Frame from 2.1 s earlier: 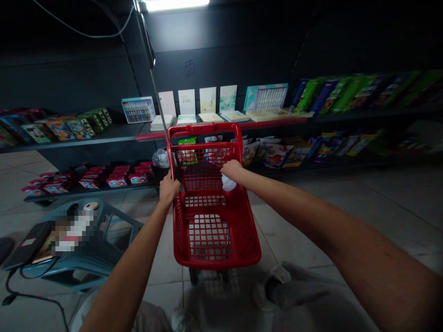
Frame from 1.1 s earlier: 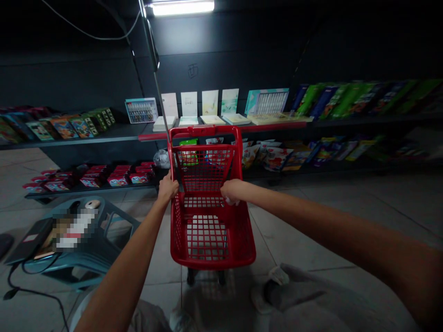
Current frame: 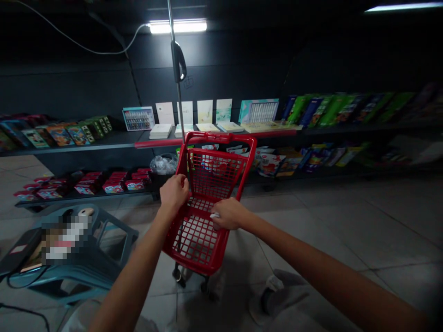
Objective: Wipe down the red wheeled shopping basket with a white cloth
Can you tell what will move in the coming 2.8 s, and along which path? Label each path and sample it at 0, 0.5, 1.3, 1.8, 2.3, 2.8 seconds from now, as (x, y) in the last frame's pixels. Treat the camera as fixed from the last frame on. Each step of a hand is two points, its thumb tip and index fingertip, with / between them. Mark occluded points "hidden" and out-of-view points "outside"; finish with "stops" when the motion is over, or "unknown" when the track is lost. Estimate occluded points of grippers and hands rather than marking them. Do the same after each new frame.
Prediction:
red wheeled shopping basket: (206, 203) (213, 195) (223, 189) (223, 187) (224, 185) (224, 183)
white cloth: (216, 217) (220, 197) (250, 178) (275, 173) (231, 204) (219, 210)
left hand: (186, 180)/(186, 179) (217, 235)/(205, 249) (202, 213)/(196, 222) (210, 205)/(203, 218) (210, 201)/(200, 218) (209, 203)/(197, 217)
right hand: (213, 217)/(218, 218) (223, 202)/(218, 198) (252, 184)/(248, 176) (276, 180)/(283, 173) (228, 208)/(231, 200) (227, 214)/(220, 207)

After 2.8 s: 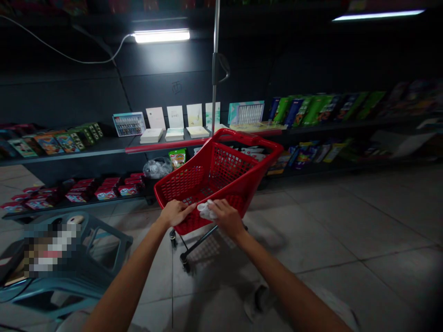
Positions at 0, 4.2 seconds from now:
white cloth: (206, 210) (259, 184)
left hand: (195, 204)/(184, 219) (180, 208)/(169, 218)
right hand: (214, 214)/(207, 208) (264, 184)/(267, 183)

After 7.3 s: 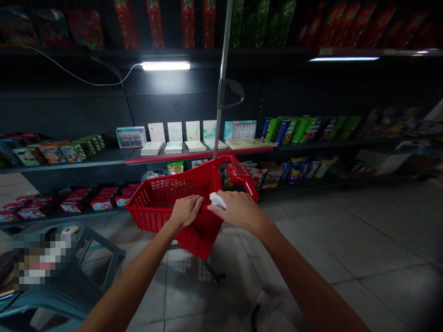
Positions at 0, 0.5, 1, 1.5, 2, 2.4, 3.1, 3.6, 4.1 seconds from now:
red wheeled shopping basket: (187, 205) (186, 204) (182, 207) (184, 207) (183, 207) (183, 209) (187, 207) (182, 206) (175, 204)
white cloth: (217, 201) (214, 194) (220, 168) (236, 172) (202, 220) (223, 204) (247, 129) (225, 141) (212, 159)
left hand: (201, 200)/(199, 207) (198, 202)/(192, 217) (184, 208)/(180, 223) (180, 206)/(181, 219) (182, 206)/(178, 219) (176, 212)/(168, 216) (159, 205)/(167, 208) (150, 197)/(155, 194) (164, 192)/(168, 191)
right hand: (211, 205)/(219, 201) (216, 194)/(210, 188) (218, 164)/(219, 161) (240, 179)/(233, 172) (207, 232)/(195, 223) (235, 211)/(228, 210) (266, 116)/(250, 119) (231, 131)/(229, 132) (218, 151)/(216, 148)

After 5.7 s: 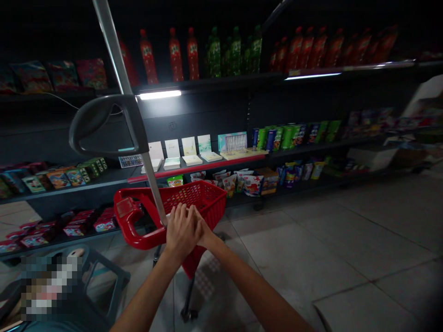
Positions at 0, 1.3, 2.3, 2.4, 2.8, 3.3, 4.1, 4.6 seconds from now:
red wheeled shopping basket: (181, 212) (196, 212) (199, 210) (199, 209) (199, 210) (197, 211) stops
white cloth: hidden (196, 216) (181, 244) (178, 239) (186, 256) (186, 229) (235, 212) (217, 224)
left hand: (198, 221)/(194, 207) (189, 214)/(181, 219) (191, 210)/(184, 215) (192, 210)/(184, 215) (192, 210)/(184, 215) (190, 211)/(183, 214) stops

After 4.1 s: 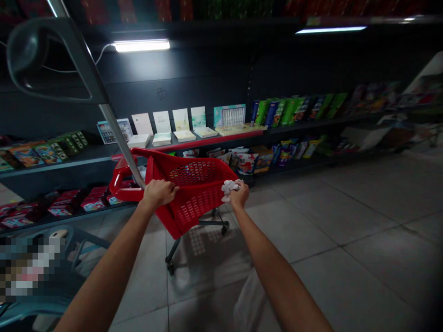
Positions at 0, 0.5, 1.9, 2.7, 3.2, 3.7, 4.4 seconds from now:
white cloth: (229, 190) (209, 203) (175, 226) hidden hidden hidden (204, 191)
left hand: (179, 188)/(170, 193) (177, 188)/(169, 194) (176, 189)/(168, 193) (171, 190)/(165, 194) (170, 191)/(164, 195) (168, 192)/(163, 196) (168, 188)/(156, 195)
right hand: (236, 190)/(235, 185) (208, 196)/(211, 194) (175, 222)/(177, 213) unknown

